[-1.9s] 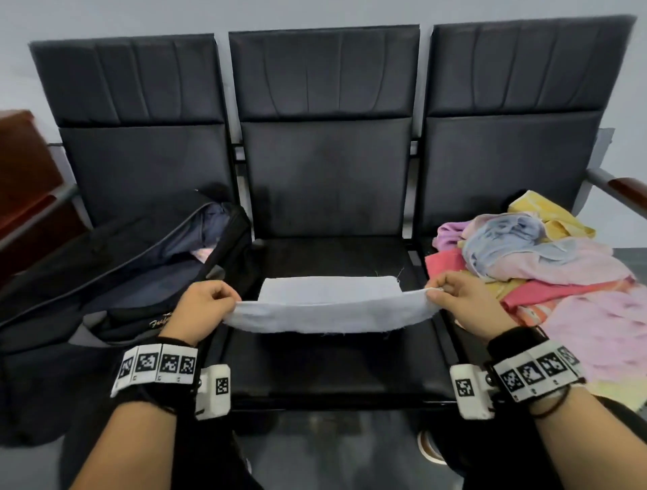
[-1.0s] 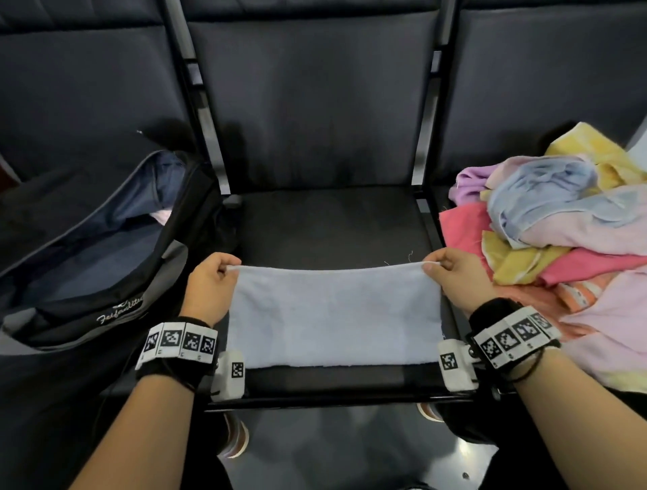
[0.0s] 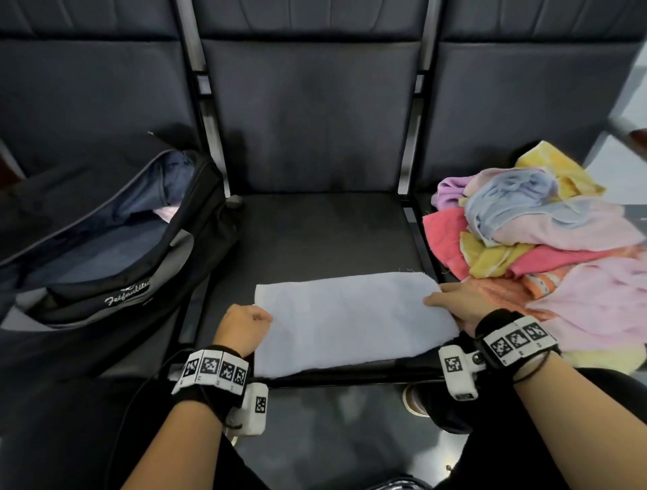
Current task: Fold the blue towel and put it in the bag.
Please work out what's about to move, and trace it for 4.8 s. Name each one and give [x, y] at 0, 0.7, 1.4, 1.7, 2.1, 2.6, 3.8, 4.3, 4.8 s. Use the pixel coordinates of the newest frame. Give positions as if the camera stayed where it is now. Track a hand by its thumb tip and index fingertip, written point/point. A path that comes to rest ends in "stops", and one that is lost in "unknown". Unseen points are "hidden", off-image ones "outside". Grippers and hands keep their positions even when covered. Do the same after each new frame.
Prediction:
light blue towel: [350, 322] [304, 325] [298, 323] [300, 313] [304, 313] [310, 315] [320, 334] [322, 331] [210, 261]
left hand: [260, 321]/[273, 319] [286, 324]/[279, 306] [249, 330]/[264, 306] [312, 361]/[308, 338] [284, 336]/[293, 336] [276, 339]/[275, 337] [279, 315]/[268, 320] [336, 335]/[337, 302] [225, 253]/[224, 238]
right hand: [425, 301]/[423, 301] [317, 324]/[310, 302] [333, 366]/[314, 353] [345, 354]/[323, 347] [343, 350]/[324, 325] [352, 323]/[343, 318] [354, 320]/[359, 319] [332, 299]/[322, 288] [237, 255]/[245, 223]

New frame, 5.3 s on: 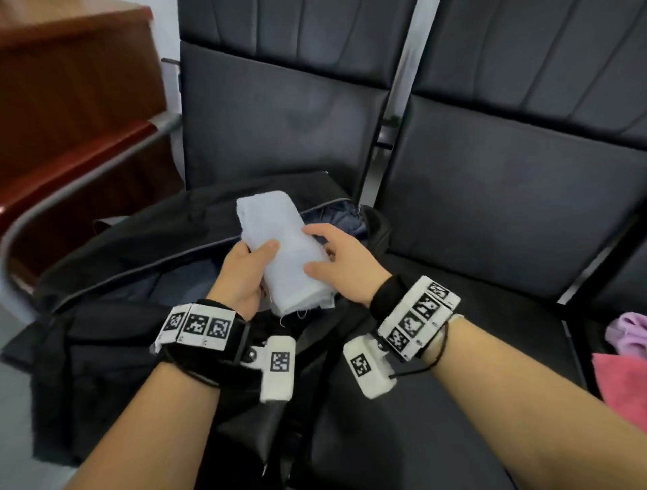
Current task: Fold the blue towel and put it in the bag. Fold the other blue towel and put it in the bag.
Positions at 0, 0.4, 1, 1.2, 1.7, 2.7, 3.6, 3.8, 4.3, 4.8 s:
light blue towel: [283, 252] [278, 275] [288, 263] [293, 262] [290, 273] stops
left hand: [272, 242]/[275, 236] [275, 283]/[273, 282] [281, 263]/[275, 262] [288, 260]/[275, 251] [548, 350]/[567, 347] outside outside outside [644, 407]/[628, 444] [582, 474]/outside
right hand: [307, 266]/[304, 230] [298, 280]/[297, 267] [309, 282]/[308, 277] [317, 281]/[314, 263] [637, 398]/[621, 369] outside outside outside outside [609, 484]/outside

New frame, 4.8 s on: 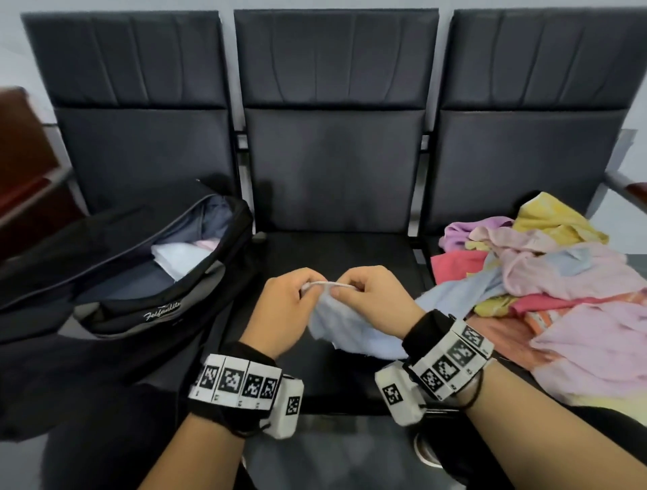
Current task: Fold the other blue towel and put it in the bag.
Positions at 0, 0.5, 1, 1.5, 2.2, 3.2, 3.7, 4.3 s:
light blue towel: [369, 325] [321, 305] [305, 310] [282, 335] [332, 334] [339, 329] [356, 344] [340, 356]
left hand: [318, 287]/[328, 291] [204, 252]/[215, 247] [168, 255]/[183, 252] [134, 271]/[147, 263] [275, 285]/[294, 275] [251, 254]/[251, 261] [326, 250]/[323, 255] [330, 292]/[337, 285]
right hand: [331, 287]/[338, 302] [390, 312]/[403, 315] [364, 299]/[356, 299] [330, 326]/[334, 327] [357, 291]/[363, 309] [410, 327]/[415, 333] [392, 286]/[375, 276] [348, 302]/[348, 307]

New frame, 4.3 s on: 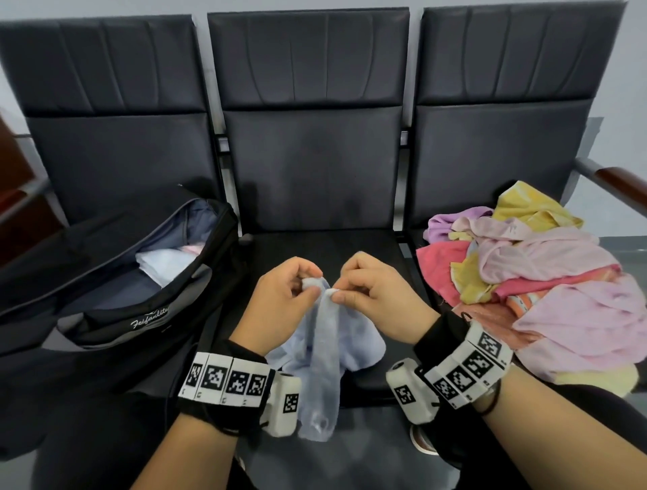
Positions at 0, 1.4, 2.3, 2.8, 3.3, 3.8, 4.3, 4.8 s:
light blue towel: [326, 346] [281, 321] [314, 268] [317, 301] [319, 259] [325, 353] [321, 337] [321, 341]
left hand: [316, 286]/[322, 278] [209, 238]/[219, 225] [143, 200]/[157, 181] [196, 216]/[205, 208] [203, 253]/[213, 249] [223, 338]/[229, 338] [229, 305]/[238, 301] [239, 338]/[247, 340]
right hand: [333, 295]/[334, 299] [387, 319]/[395, 321] [450, 194]/[452, 184] [425, 194]/[422, 198] [433, 256]/[432, 260] [419, 316]/[420, 321] [394, 283]/[394, 286] [389, 331]/[400, 335]

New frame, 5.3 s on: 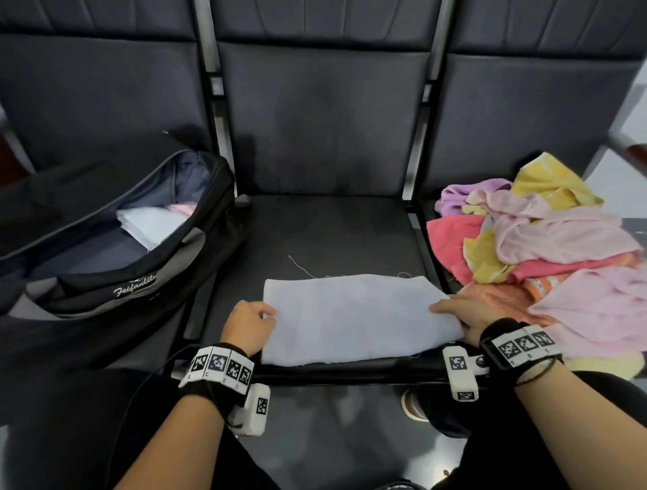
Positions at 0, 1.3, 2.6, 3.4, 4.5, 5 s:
light blue towel: [356, 319] [307, 318] [310, 310] [322, 320] [283, 304] [156, 233]
left hand: [265, 318]/[274, 312] [272, 334]/[281, 308] [282, 336]/[287, 333] [287, 309]/[285, 314] [306, 305]/[304, 278] [158, 227]/[167, 230]
right hand: [430, 312]/[430, 308] [337, 356]/[323, 346] [353, 327]/[346, 322] [351, 305]/[356, 289] [295, 274]/[289, 239] [191, 245]/[188, 212]

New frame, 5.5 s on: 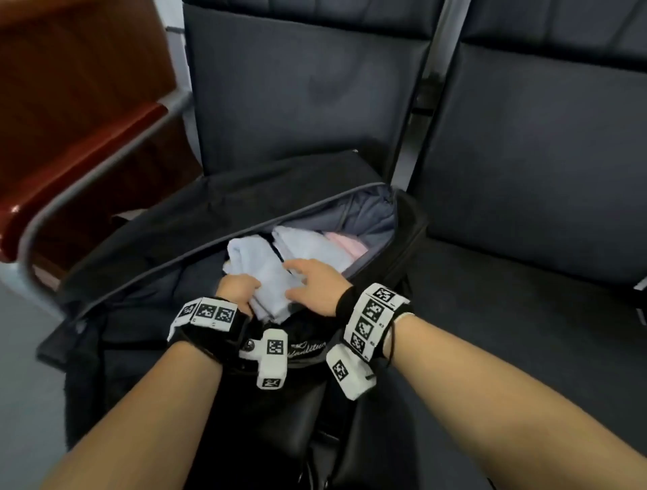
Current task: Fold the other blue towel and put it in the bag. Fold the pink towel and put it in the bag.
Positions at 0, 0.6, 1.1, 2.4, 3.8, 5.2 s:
light blue towel: [263, 277] [273, 264] [270, 272] stops
left hand: [259, 285]/[254, 280] [264, 269]/[255, 265] [424, 277]/[432, 258] outside outside [594, 487]/[604, 489]
right hand: [286, 293]/[283, 265] [306, 279]/[304, 269] [536, 340]/[519, 309] outside outside outside

